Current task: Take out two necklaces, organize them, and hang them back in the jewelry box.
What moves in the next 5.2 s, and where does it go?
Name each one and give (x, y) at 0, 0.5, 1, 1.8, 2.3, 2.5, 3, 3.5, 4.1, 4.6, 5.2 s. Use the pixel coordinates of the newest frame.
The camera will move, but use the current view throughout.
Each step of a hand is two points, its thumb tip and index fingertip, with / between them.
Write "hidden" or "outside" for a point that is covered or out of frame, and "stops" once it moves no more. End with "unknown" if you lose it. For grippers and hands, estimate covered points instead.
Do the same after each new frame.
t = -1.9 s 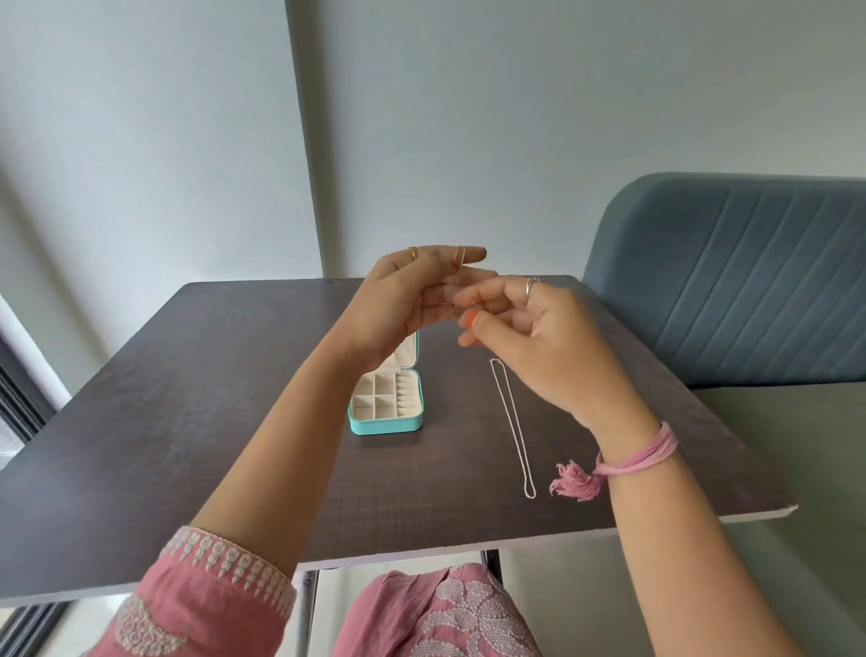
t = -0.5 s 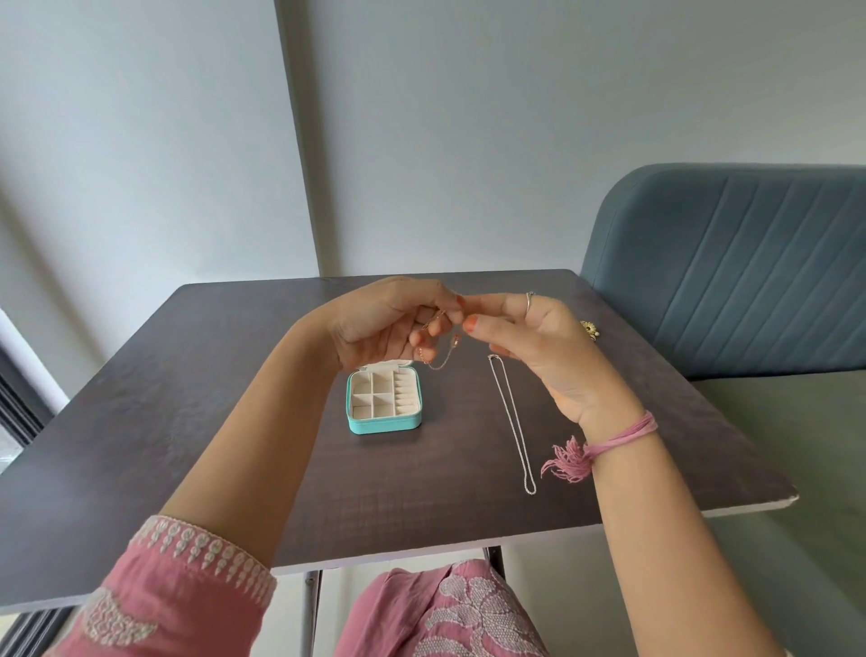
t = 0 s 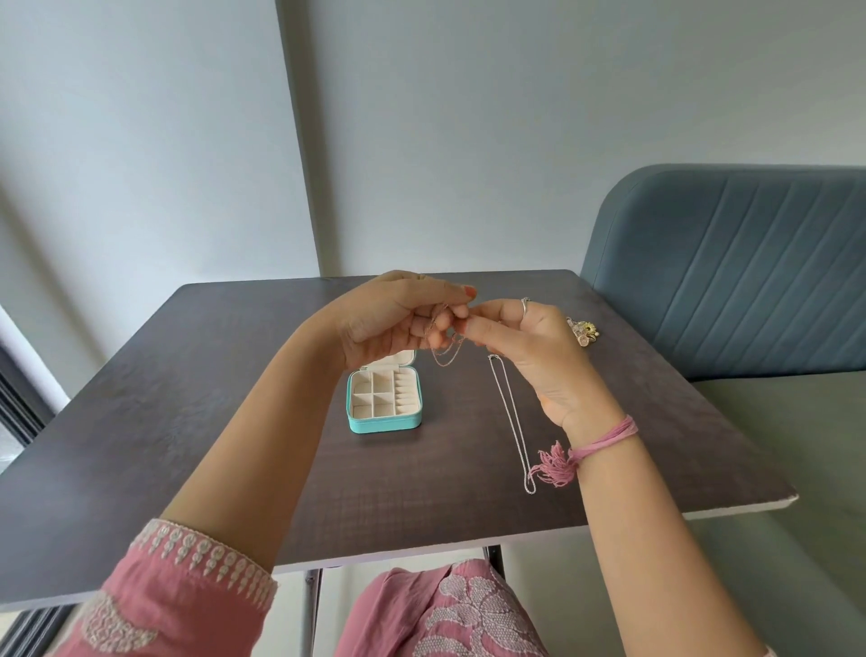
rose gold pendant necklace: (448, 341) (460, 319) (464, 300) (446, 307) (434, 296) (429, 305) (429, 312) (414, 316) (379, 319) (367, 313) (362, 331)
left hand: (474, 296)/(468, 319) (447, 277)/(445, 294) (453, 264)/(471, 279) (444, 271)/(463, 281) (428, 258)/(454, 272) (412, 245)/(444, 268) (407, 249)/(422, 265) (411, 279)/(411, 287) (375, 282)/(387, 299) (336, 297)/(349, 298) (339, 331)/(337, 317)
right hand: (459, 326)/(456, 324) (468, 315)/(475, 316) (470, 320)/(460, 320) (469, 265)/(450, 245) (438, 294)/(438, 265) (440, 304)/(440, 273) (441, 311)/(441, 285) (443, 268)/(426, 252) (387, 284)/(383, 290) (363, 277)/(361, 286) (357, 301)/(360, 308)

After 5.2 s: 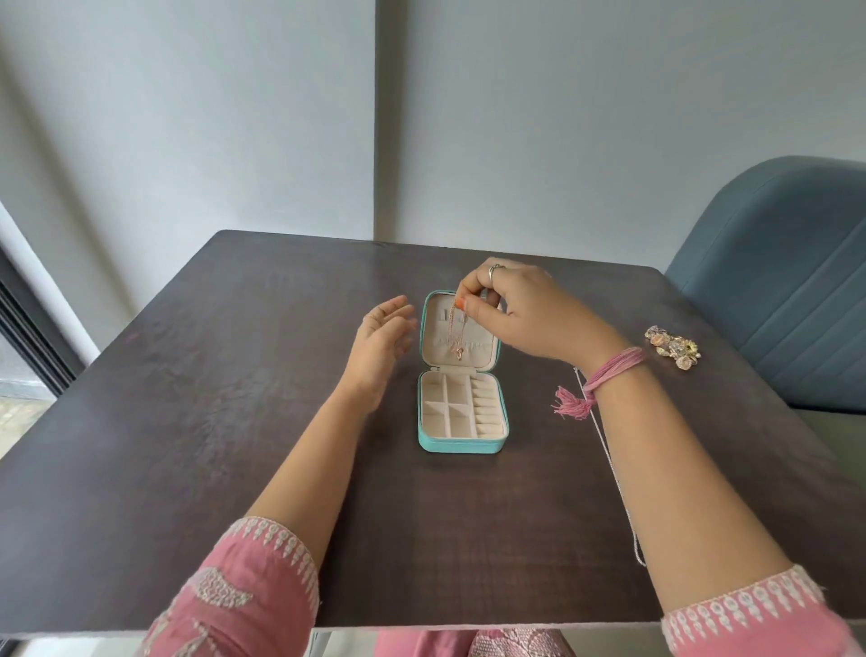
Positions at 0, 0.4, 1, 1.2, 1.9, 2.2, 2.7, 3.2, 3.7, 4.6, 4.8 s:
rose gold pendant necklace: (457, 333) (454, 337) (448, 343) (446, 342) (444, 336) (444, 339) (439, 337) stops
left hand: (415, 321)/(411, 302) (424, 320)/(436, 289) (433, 325)/(438, 292) (440, 323)/(436, 291) (433, 316)/(434, 291) (432, 315)/(433, 292) (429, 311)/(431, 296) (429, 309)/(430, 296) (428, 311)/(429, 296) (430, 320)/(428, 299) (424, 313)/(432, 297)
right hand: (457, 296)/(456, 303) (454, 306)/(457, 313) (449, 304)/(451, 318) (450, 304)/(452, 316) (442, 298)/(445, 302) (444, 297)/(449, 302) (438, 296)/(447, 312) (438, 298)/(448, 310) (441, 301)/(449, 310) (443, 313)/(442, 325) (459, 312)/(457, 317)

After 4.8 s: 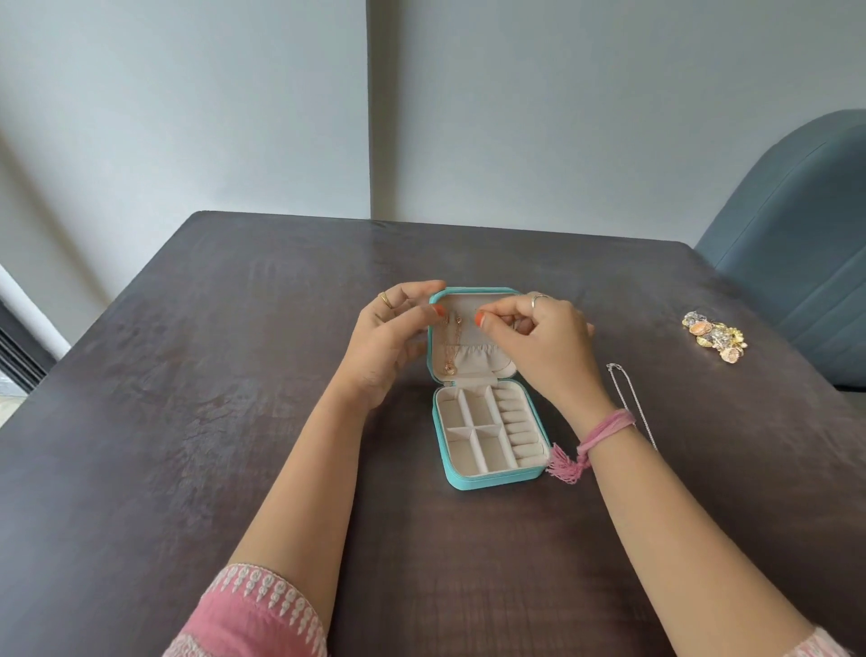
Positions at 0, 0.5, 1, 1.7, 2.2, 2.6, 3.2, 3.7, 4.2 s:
silver chain necklace: (633, 405) (633, 405) (633, 405) (633, 405) (690, 480) (850, 465) outside outside outside
left hand: (437, 311)/(446, 291) (421, 293)/(445, 296) (362, 335)/(377, 325) (622, 429)/(637, 424) (592, 389)/(621, 390) (712, 273)/(732, 316) (853, 202)/outside (677, 37)/(733, 8) (729, 190)/(789, 227)
right hand: (480, 309)/(477, 316) (511, 368)/(508, 362) (550, 385)/(545, 377) (634, 359)/(627, 363) (660, 334)/(642, 345) (748, 289)/(743, 302) (822, 249)/(787, 257) (720, 429)/(687, 415) outside

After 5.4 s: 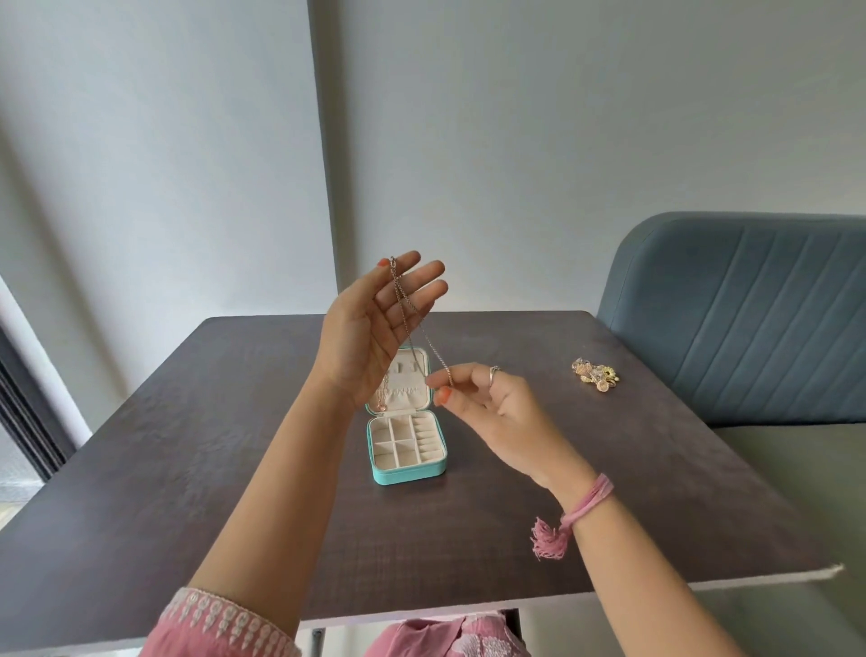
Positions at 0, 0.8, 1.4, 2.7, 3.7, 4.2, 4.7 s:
silver chain necklace: (417, 332) (429, 329) (435, 360) (416, 388) (409, 387) (399, 356) (400, 366)
left hand: (390, 266)/(421, 258) (419, 303)/(443, 309) (428, 326)/(431, 335) (424, 342)/(436, 364) (410, 345)/(419, 368) (405, 361)/(417, 358) (355, 355)/(357, 345)
right hand: (439, 395)/(427, 385) (441, 315)/(422, 310) (437, 344)/(413, 323) (430, 361)/(420, 357) (414, 357)/(410, 374) (416, 334)/(416, 347) (412, 350)/(410, 359)

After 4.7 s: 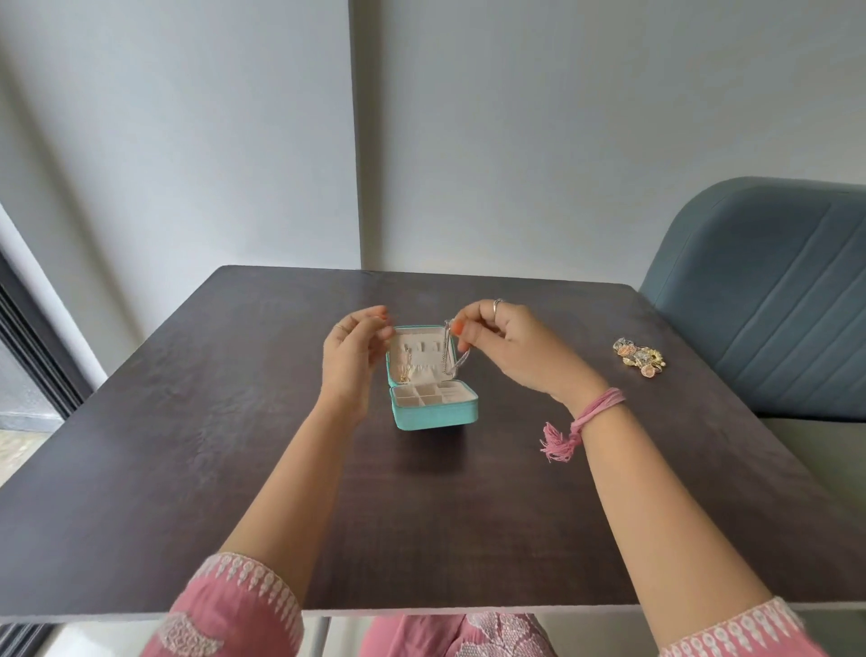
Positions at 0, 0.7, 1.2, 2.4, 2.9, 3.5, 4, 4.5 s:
silver chain necklace: (453, 350) (425, 341) (423, 350) (421, 341) (421, 343) (423, 347) stops
left hand: (383, 322)/(386, 311) (408, 336)/(418, 332) (413, 356)/(426, 336) (425, 337)/(429, 326) (425, 336)/(426, 327) (421, 331)/(428, 326) (421, 336)/(427, 328) (421, 339)/(426, 331)
right hand: (452, 322)/(450, 333) (430, 338)/(430, 344) (429, 338)/(429, 346) (426, 323)/(436, 323) (432, 326)/(435, 322) (434, 328)/(433, 325) (431, 332)/(433, 328) (433, 337)/(433, 340)

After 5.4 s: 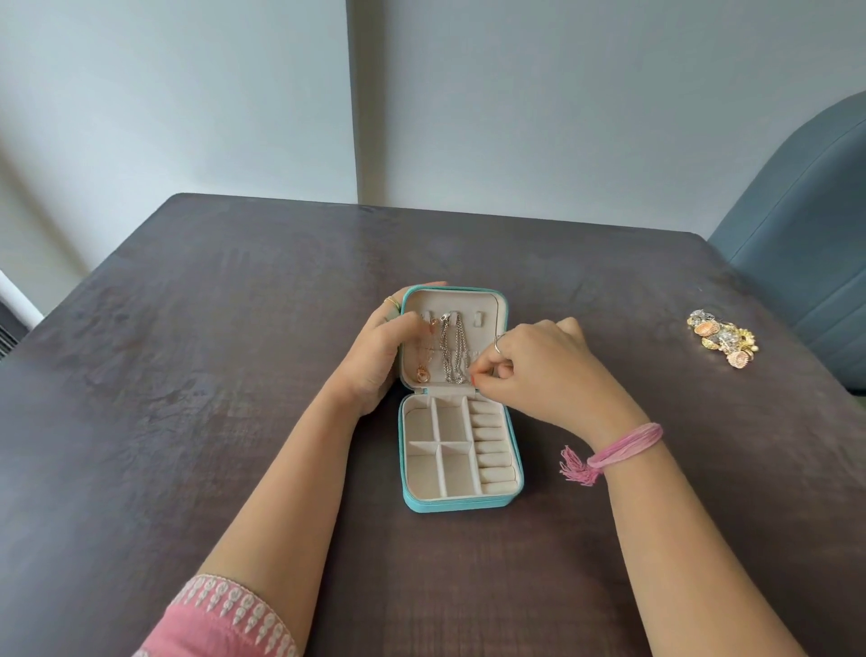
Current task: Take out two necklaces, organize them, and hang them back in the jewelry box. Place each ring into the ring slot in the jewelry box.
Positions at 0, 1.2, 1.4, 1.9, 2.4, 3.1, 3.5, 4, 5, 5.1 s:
turquoise jewelry box: (457, 397) (448, 388) (433, 391) (419, 390) stops
pile of rings: (723, 339) (723, 339) (723, 339) (723, 339) (723, 339) (723, 339) (714, 341) (705, 375) (683, 463) (686, 465)
left hand: (430, 330)/(449, 293) (394, 304)/(425, 321) (375, 317)/(421, 323) (377, 315)/(401, 343) (525, 224)/(500, 224) (678, 320)/(667, 299) (696, 315)/(708, 313) (663, 345)/(691, 342) (601, 430)/(625, 395) (594, 426)/(616, 389)
right hand: (476, 356)/(465, 370) (488, 350)/(502, 330) (473, 352)/(484, 331) (453, 349)/(459, 348) (605, 346)/(598, 319) (785, 316)/(758, 315) (743, 319)/(711, 317) (732, 348)/(691, 343) (721, 430)/(682, 415) (740, 431)/(702, 406)

